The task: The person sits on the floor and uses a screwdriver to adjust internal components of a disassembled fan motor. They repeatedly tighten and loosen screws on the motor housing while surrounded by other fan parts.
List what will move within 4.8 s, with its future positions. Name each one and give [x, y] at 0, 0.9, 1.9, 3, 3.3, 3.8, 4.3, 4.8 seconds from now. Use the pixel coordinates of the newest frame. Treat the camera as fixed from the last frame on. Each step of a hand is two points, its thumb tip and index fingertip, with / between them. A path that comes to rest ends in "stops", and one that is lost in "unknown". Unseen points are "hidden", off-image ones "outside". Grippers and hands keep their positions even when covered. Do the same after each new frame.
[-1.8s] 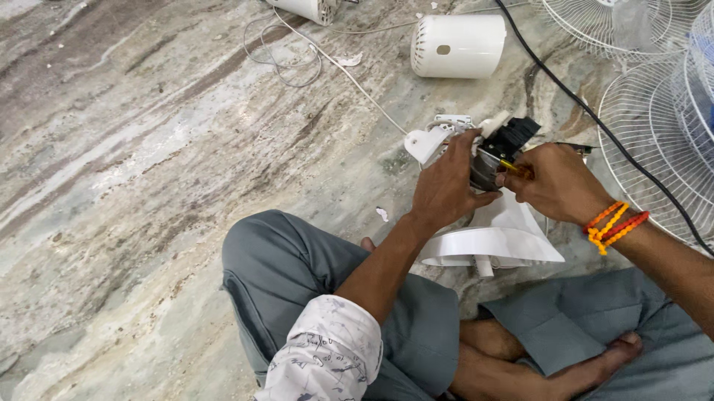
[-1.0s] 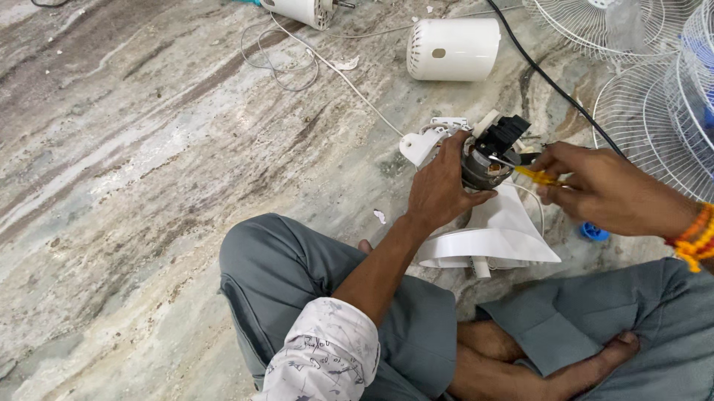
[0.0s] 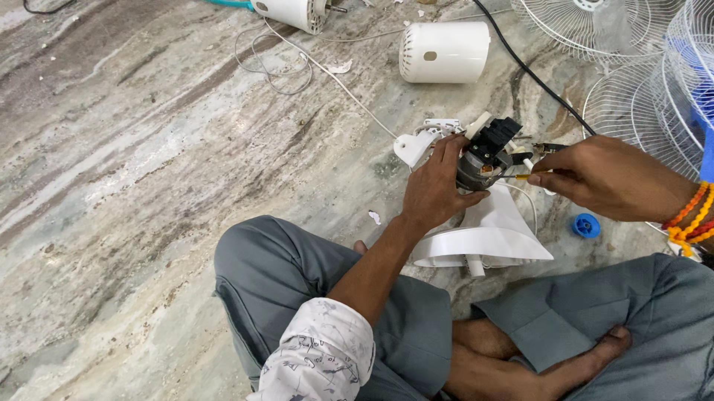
yellow-handled screwdriver: [529, 176] [531, 173] [531, 167] [515, 174] stops
right hand: [533, 188]/[539, 179] [530, 188]/[533, 174] [535, 184]/[539, 170] [517, 173]/[554, 177] [519, 188]/[530, 179] [516, 185]/[544, 175] [520, 181]/[555, 177] [515, 179]/[551, 178]

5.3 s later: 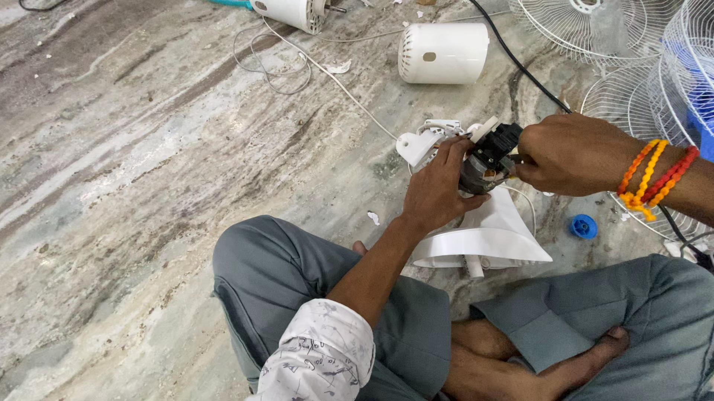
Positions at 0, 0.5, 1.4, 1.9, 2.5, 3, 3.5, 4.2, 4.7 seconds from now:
right hand: [519, 174]/[550, 176] [521, 173]/[552, 176] [519, 171]/[544, 172] [518, 169]/[554, 178] [518, 174]/[547, 179] [520, 182]/[535, 177] [512, 190]/[531, 178] [516, 187]/[535, 174] [514, 180]/[550, 178]

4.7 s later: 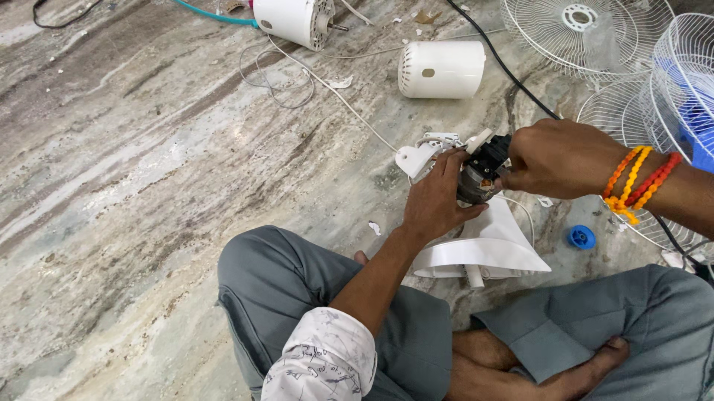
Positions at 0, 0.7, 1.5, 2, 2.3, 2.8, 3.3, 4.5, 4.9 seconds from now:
yellow-handled screwdriver: [505, 182] [505, 182] [507, 182] [512, 177] [508, 180] [517, 175] [501, 182] [513, 179] [520, 171]
right hand: [506, 187]/[541, 184] [506, 189]/[538, 184] [511, 180]/[543, 184] [505, 186]/[524, 176] [510, 182]/[536, 180] [507, 190]/[519, 175] [510, 183]/[539, 183] [513, 189]/[525, 181] [526, 187]/[532, 175]

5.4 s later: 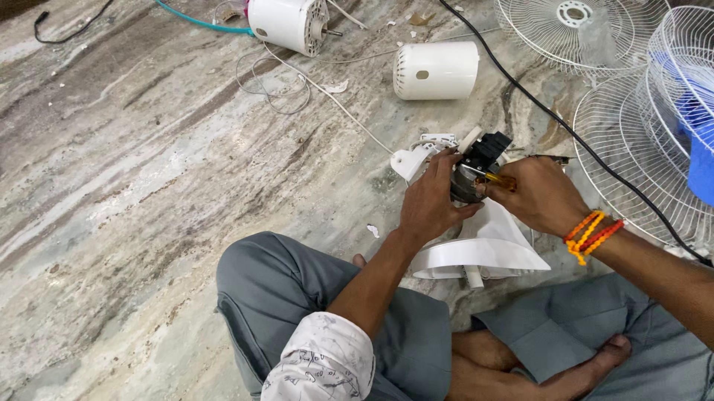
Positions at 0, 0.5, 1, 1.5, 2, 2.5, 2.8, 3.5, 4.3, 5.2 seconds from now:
yellow-handled screwdriver: [494, 178] [487, 175] [487, 175] [486, 172] [494, 161] [584, 137] [562, 154] [538, 145] [502, 193] [495, 188]
fan motor with black gearbox: [476, 169] [476, 169] [476, 168] [476, 168] [475, 168] [476, 171] [483, 177] [499, 195] [488, 186] [480, 186]
left hand: [482, 209]/[456, 154] [480, 208]/[455, 153] [481, 209]/[455, 151] [481, 209]/[453, 150] [481, 207]/[455, 153] [480, 205]/[452, 150] [483, 214]/[456, 152] [485, 230]/[479, 164] [480, 225]/[469, 161] [489, 220]/[458, 167]
right hand: [482, 190]/[506, 196] [483, 193]/[497, 190] [478, 194]/[493, 184] [483, 189]/[495, 178] [485, 179]/[495, 173] [565, 148]/[559, 150] [544, 169]/[544, 166] [525, 150]/[535, 146] [481, 192]/[512, 184] [476, 188]/[510, 179]

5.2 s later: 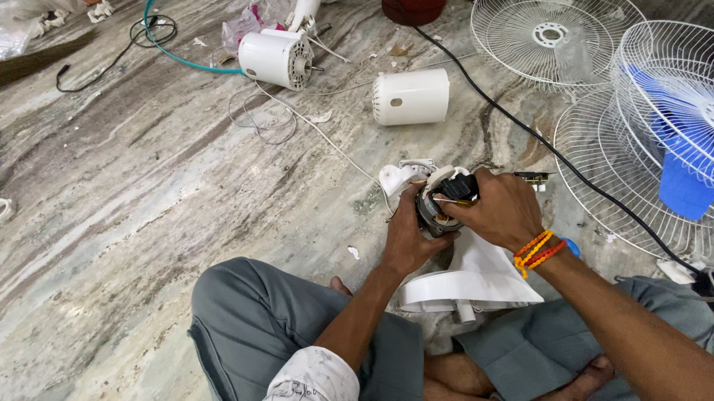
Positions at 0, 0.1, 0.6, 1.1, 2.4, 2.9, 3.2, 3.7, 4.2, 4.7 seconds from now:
yellow-handled screwdriver: [460, 203] [461, 201] [460, 197] [526, 189] [505, 210] [499, 207] [497, 207] [477, 202] [482, 201] [478, 207]
right hand: [438, 204]/[476, 193] [440, 204]/[476, 194] [437, 199]/[474, 196] [496, 179]/[491, 193] [504, 212]/[514, 210] [497, 209]/[507, 206] [495, 210]/[506, 205] [483, 205]/[488, 203] [484, 198]/[509, 188] [486, 205]/[501, 197]

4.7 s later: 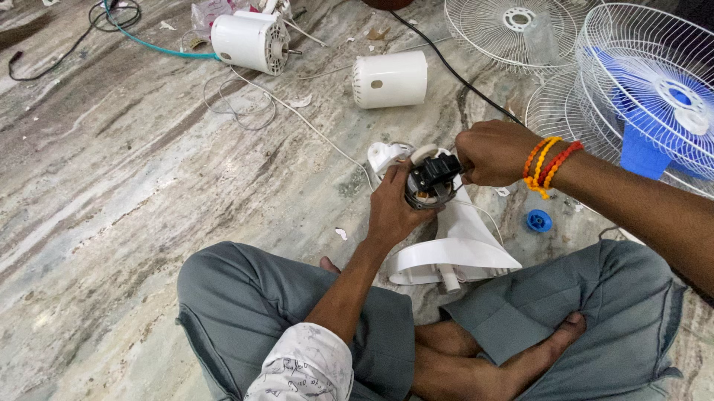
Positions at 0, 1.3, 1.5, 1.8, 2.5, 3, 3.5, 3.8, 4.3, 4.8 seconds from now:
yellow-handled screwdriver: [461, 185] [458, 179] [459, 177] [462, 173] [465, 168] [464, 167] [465, 171] [469, 178] [469, 188] [465, 185]
fan motor with black gearbox: [432, 180] [425, 177] [424, 175] [424, 174] [420, 171] [422, 174] [424, 173] [435, 177] [440, 184] [433, 179]
left hand: [446, 211]/[412, 158] [439, 202]/[401, 156] [439, 201]/[400, 155] [437, 201]/[399, 156] [437, 195]/[395, 157] [440, 199]/[398, 157] [442, 197]/[398, 154] [445, 204]/[409, 155] [447, 213]/[422, 158] [445, 205]/[410, 157]
right hand: [469, 182]/[482, 175] [469, 177]/[490, 168] [465, 173]/[495, 164] [477, 173]/[491, 169] [478, 171]/[491, 172] [467, 172]/[469, 169] [468, 171]/[510, 165] [475, 179]/[500, 168] [482, 189]/[485, 179] [496, 182]/[497, 175]

